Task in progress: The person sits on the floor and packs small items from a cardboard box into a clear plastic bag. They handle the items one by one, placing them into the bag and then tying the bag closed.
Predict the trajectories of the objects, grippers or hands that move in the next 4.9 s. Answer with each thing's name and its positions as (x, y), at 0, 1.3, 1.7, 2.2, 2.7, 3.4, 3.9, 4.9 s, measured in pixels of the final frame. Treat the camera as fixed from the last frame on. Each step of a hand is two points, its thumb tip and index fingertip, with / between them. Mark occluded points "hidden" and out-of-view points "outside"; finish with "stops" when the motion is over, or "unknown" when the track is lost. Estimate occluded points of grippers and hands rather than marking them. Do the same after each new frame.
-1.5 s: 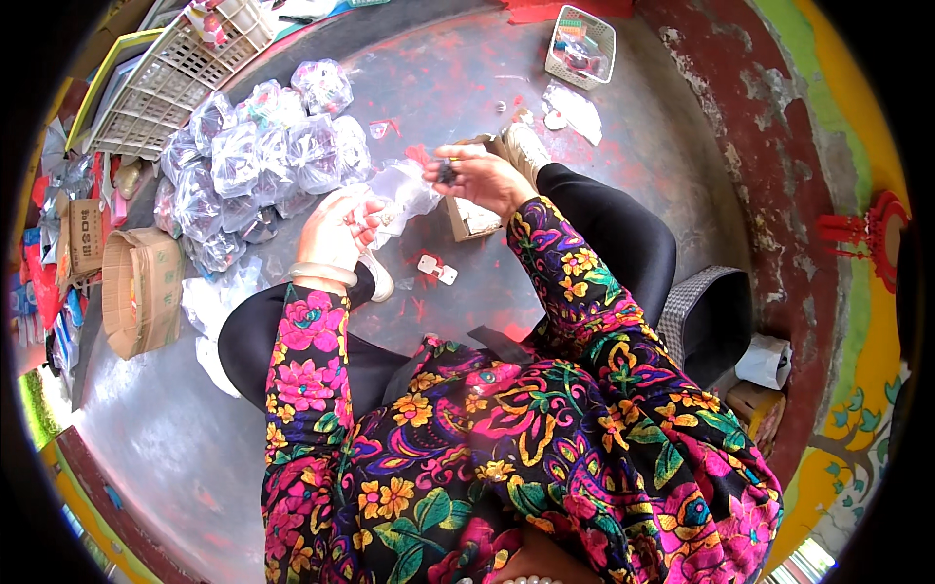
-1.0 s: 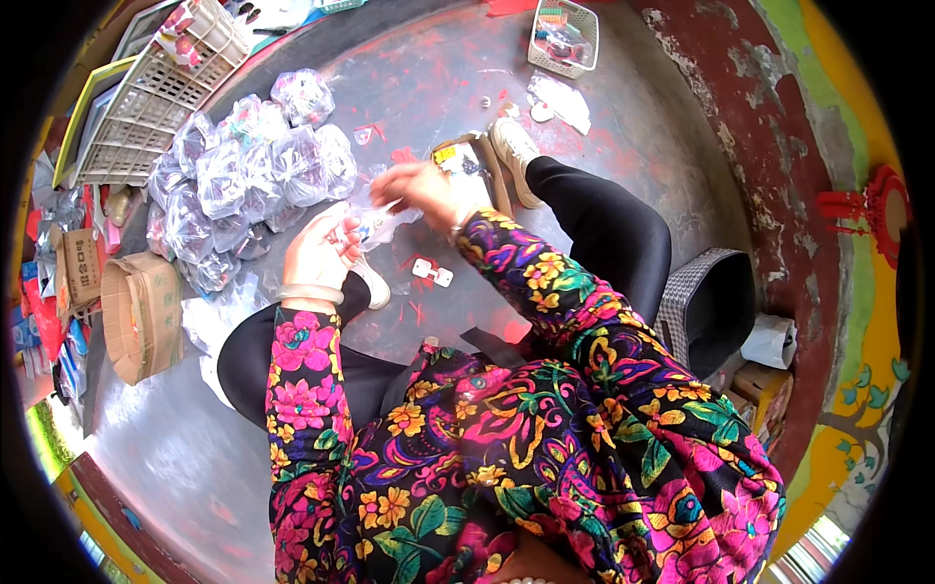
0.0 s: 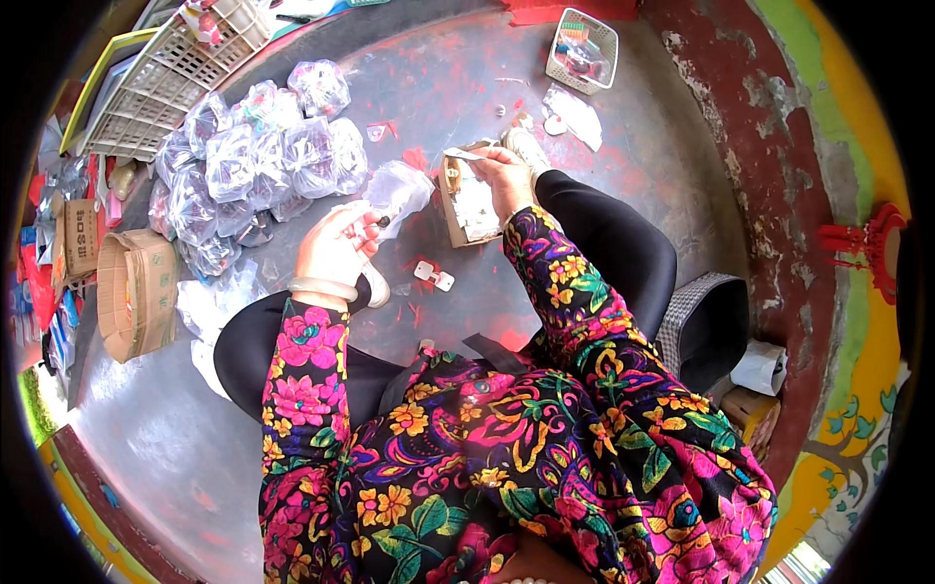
clear plastic bag: (394, 194) (380, 220) (400, 196) (396, 201) (385, 202) (402, 197) (399, 198) (384, 203)
white accessory card: (459, 153) (379, 217) hidden hidden hidden hidden hidden hidden
white card with dark hair clip: hidden (475, 168) (474, 162) (480, 160) (388, 209) hidden hidden hidden
right hand: (478, 160)/(478, 153) (391, 207)/(384, 201) (478, 169)/(487, 161) (485, 172)/(488, 170) (403, 215)/(392, 214) (489, 176)/(485, 167) (484, 177)/(481, 172) (389, 198)/(395, 201)

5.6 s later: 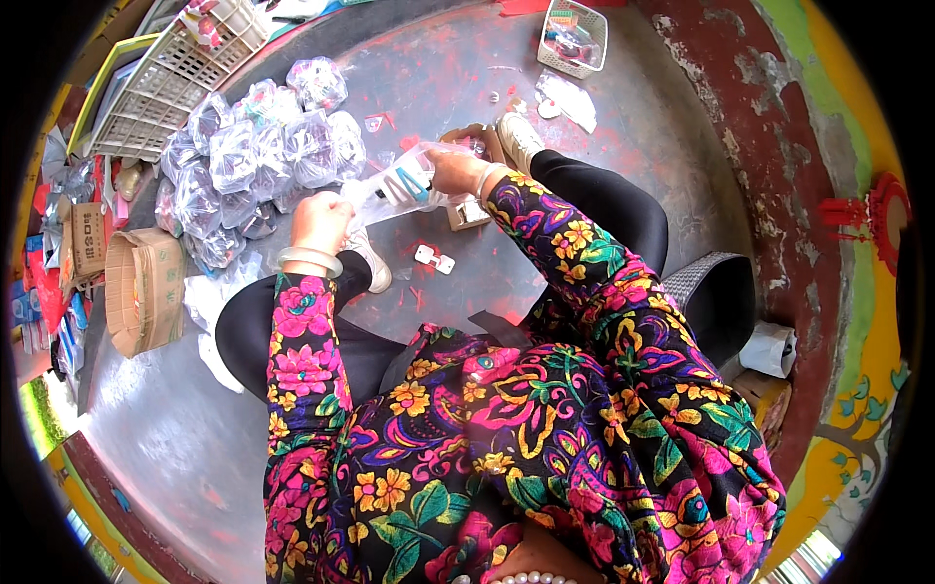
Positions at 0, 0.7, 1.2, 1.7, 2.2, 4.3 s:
clear plastic bag: (394, 187) (397, 230) (421, 236) (431, 241) (427, 241) (439, 246)
white card with teal hair clip: (409, 181) (410, 230) (430, 229) (433, 244) (423, 240) (433, 242)
left hand: (349, 205)/(349, 210) (358, 235)/(351, 232) (397, 249)/(398, 256) (397, 243)/(395, 245) (392, 228)/(392, 225) (401, 230)/(399, 217)
right hand: (441, 177)/(427, 151) (437, 230)/(423, 196) (450, 221)/(444, 214) (496, 186)/(497, 185) (496, 173)/(500, 171) (477, 182)/(474, 172)

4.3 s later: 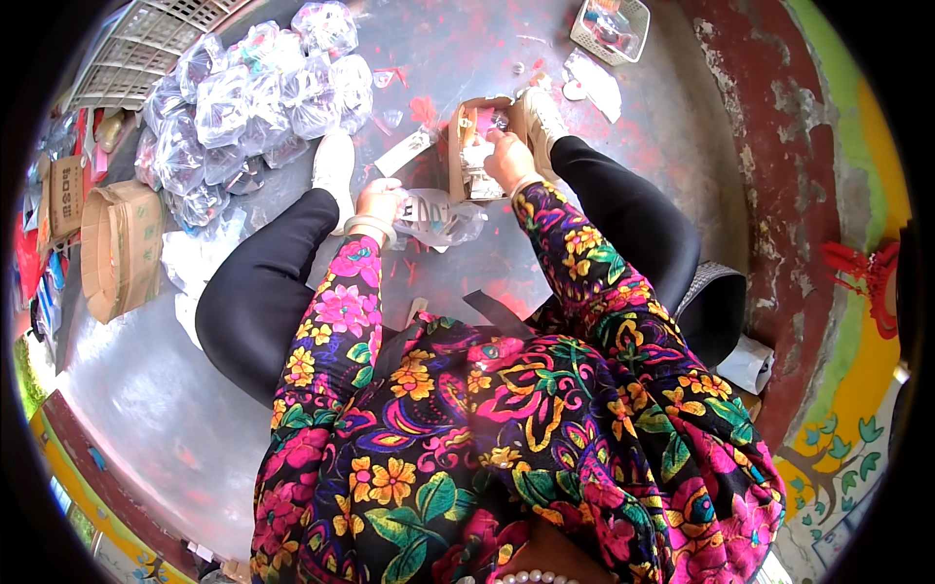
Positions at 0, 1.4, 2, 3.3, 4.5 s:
clear plastic bag: (438, 218) (410, 214) (404, 213) (428, 218) (405, 218)
left hand: (400, 198)/(399, 184) (382, 201)/(382, 181) (379, 206)/(378, 193) (386, 214)/(386, 214) (382, 204)/(389, 211)
right hand: (486, 157)/(484, 145) (438, 205)/(435, 204) (412, 234)/(426, 226) (459, 194)/(457, 192) (437, 218)/(436, 214)

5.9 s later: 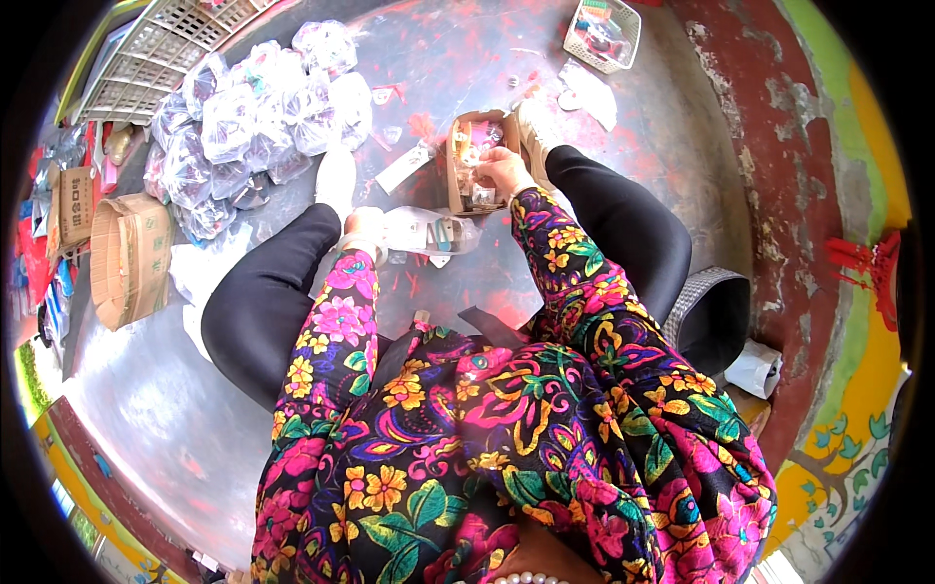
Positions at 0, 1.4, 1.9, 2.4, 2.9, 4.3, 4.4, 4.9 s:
clear plastic bag: (428, 232) (432, 234) (429, 237) (435, 227) (410, 227) (438, 231) stops
orange-brown packet: (462, 143) (462, 143) (467, 147) (455, 187) (418, 237) (445, 235) stops
left hand: (384, 215)/(389, 226) (382, 216)/(387, 217) (386, 215)/(392, 214) (390, 205)/(392, 212) (385, 208)/(392, 205) (394, 226)/(396, 228) stops
right hand: (477, 166)/(476, 160) (475, 131)/(479, 136) (482, 138)/(485, 144) (468, 178)/(470, 183) (431, 241)/(433, 237) (486, 157)/(492, 139) (487, 152)/(506, 142) (475, 159)/(486, 156)

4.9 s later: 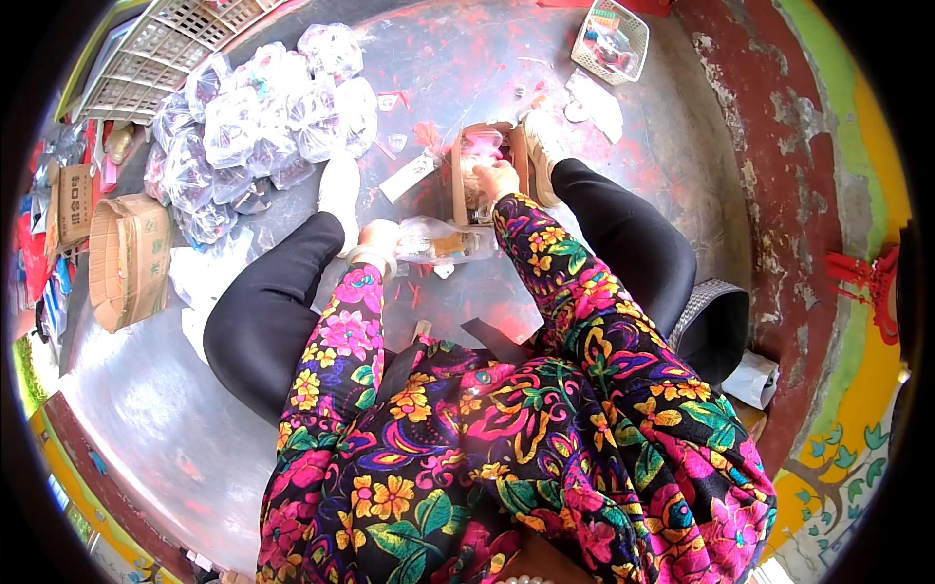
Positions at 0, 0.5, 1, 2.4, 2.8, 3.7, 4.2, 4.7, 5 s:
clear plastic bag: (443, 242) (440, 241) (416, 241) (434, 244) (438, 238) (437, 236) (435, 237) (418, 235) (426, 233)
small clear packet: (476, 187) (424, 211) (419, 241) hidden hidden hidden hidden hidden hidden
small white packet: hidden hidden hidden (472, 183) (454, 179) hidden hidden hidden hidden
left hand: (397, 235)/(401, 240) (388, 226)/(395, 220) (391, 232)/(388, 219) (394, 232)/(399, 226) (395, 227)/(396, 220) (394, 229)/(397, 217) stops
right hand: (477, 168)/(487, 165) (452, 213)/(450, 202) (436, 239)/(439, 235) (472, 187)/(476, 174) (463, 180)/(462, 179) (488, 172)/(484, 164) (484, 182)/(489, 168) (435, 243)/(431, 250) (438, 240)/(438, 241)

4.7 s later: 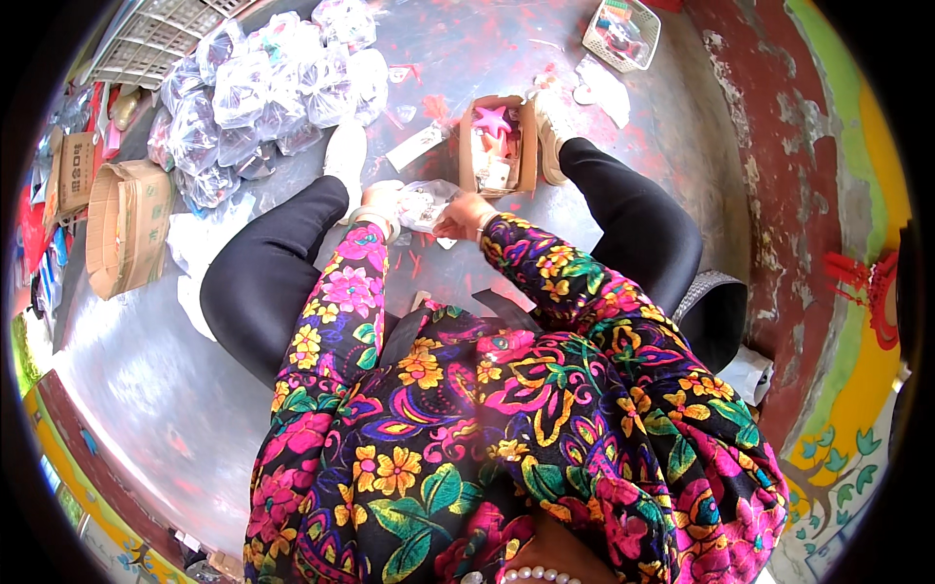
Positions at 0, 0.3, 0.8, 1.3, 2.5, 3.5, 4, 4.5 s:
clear plastic bag: (425, 206) (432, 205) (446, 211) (447, 211) (442, 209) (421, 207) (421, 207) (434, 212)
clear packet with pale pink contents: hidden hidden hidden (484, 156) (493, 145) (419, 211) (420, 213) hidden
left hand: (404, 190)/(405, 182) (406, 194)/(411, 184) (399, 197)/(400, 186) (403, 195)/(407, 185) (400, 196)/(406, 191) (397, 192)/(398, 183) (393, 192)/(397, 187) (398, 211)/(396, 212)
right hand: (442, 214)/(438, 221) (443, 214)/(443, 215) (488, 156)/(489, 150) (493, 161)/(492, 147) (508, 138)/(507, 139) (436, 215)/(432, 211) (436, 204)/(426, 206) (527, 149)/(543, 148)

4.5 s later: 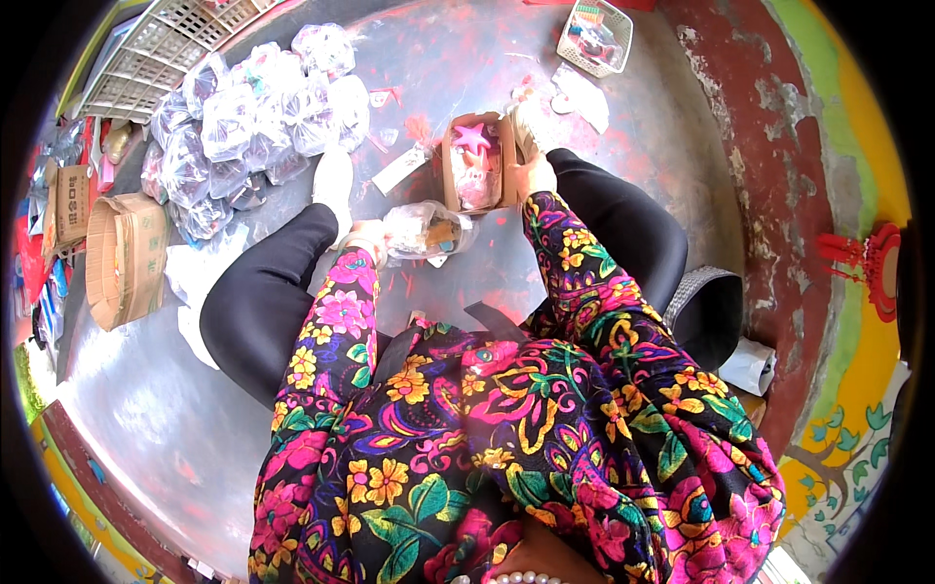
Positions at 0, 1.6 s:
small open cardboard box: (479, 162) (505, 174)
right hand: (514, 165)/(531, 163) (492, 166)/(506, 161)

